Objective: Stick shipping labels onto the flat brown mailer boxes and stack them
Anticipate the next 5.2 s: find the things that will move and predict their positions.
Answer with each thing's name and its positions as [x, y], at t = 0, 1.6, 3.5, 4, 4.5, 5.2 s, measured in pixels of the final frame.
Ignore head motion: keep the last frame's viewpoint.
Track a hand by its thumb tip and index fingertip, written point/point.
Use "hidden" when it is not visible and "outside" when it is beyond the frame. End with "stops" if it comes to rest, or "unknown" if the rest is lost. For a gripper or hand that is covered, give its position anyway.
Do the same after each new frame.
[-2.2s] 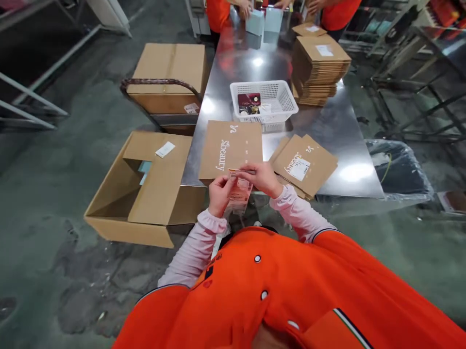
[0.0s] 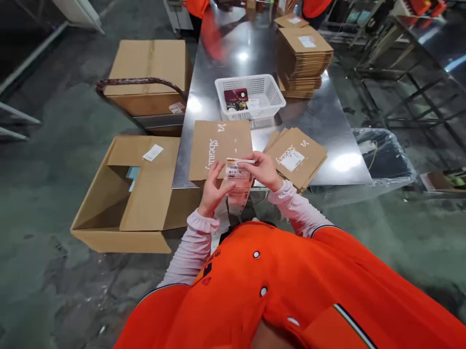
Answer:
strip of shipping labels: [239, 184] [201, 123] hidden [226, 155] [229, 191] [225, 190]
flat brown mailer box: [221, 148] [264, 119] [292, 156] hidden hidden hidden
flat brown mailer box: hidden hidden [224, 150] [294, 153] [288, 158] [288, 158]
white shipping label: [237, 171] [265, 139] [286, 159] hidden hidden hidden
white shipping label: hidden hidden [223, 157] [289, 155] [282, 163] [282, 163]
left hand: [236, 181]/[228, 165] [206, 139]/[208, 136] unknown
right hand: [237, 165]/[239, 164] [292, 146]/[301, 136] [244, 159]/[254, 153] [266, 170]/[278, 152] [225, 184]/[225, 174] [221, 162]/[223, 161]

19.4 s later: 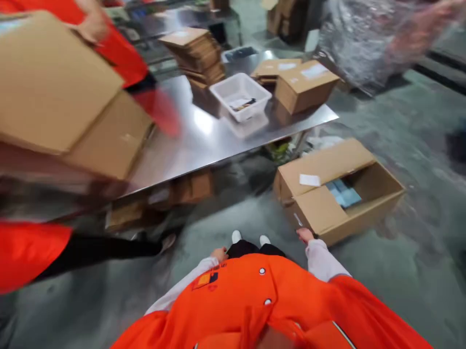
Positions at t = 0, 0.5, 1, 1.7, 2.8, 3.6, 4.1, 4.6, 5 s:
open carton of small light-blue boxes: [337, 192] [329, 187] [326, 185] [298, 201] [263, 206] [259, 202] stops
left hand: [229, 257]/[227, 253] [300, 213]/[305, 208] [300, 208]/[302, 209] [263, 224]/[266, 224] [243, 235]/[244, 223] [183, 221]/[194, 211] [177, 221]/[189, 213] stops

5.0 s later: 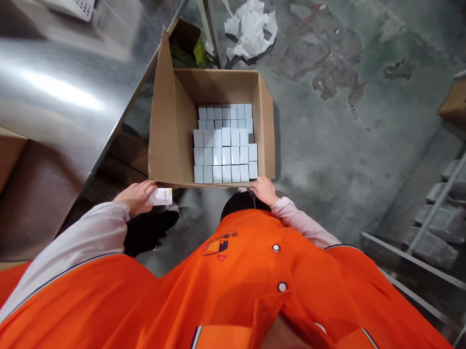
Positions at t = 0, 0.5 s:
right hand: [251, 189]/[254, 188] [251, 179]/[254, 175]

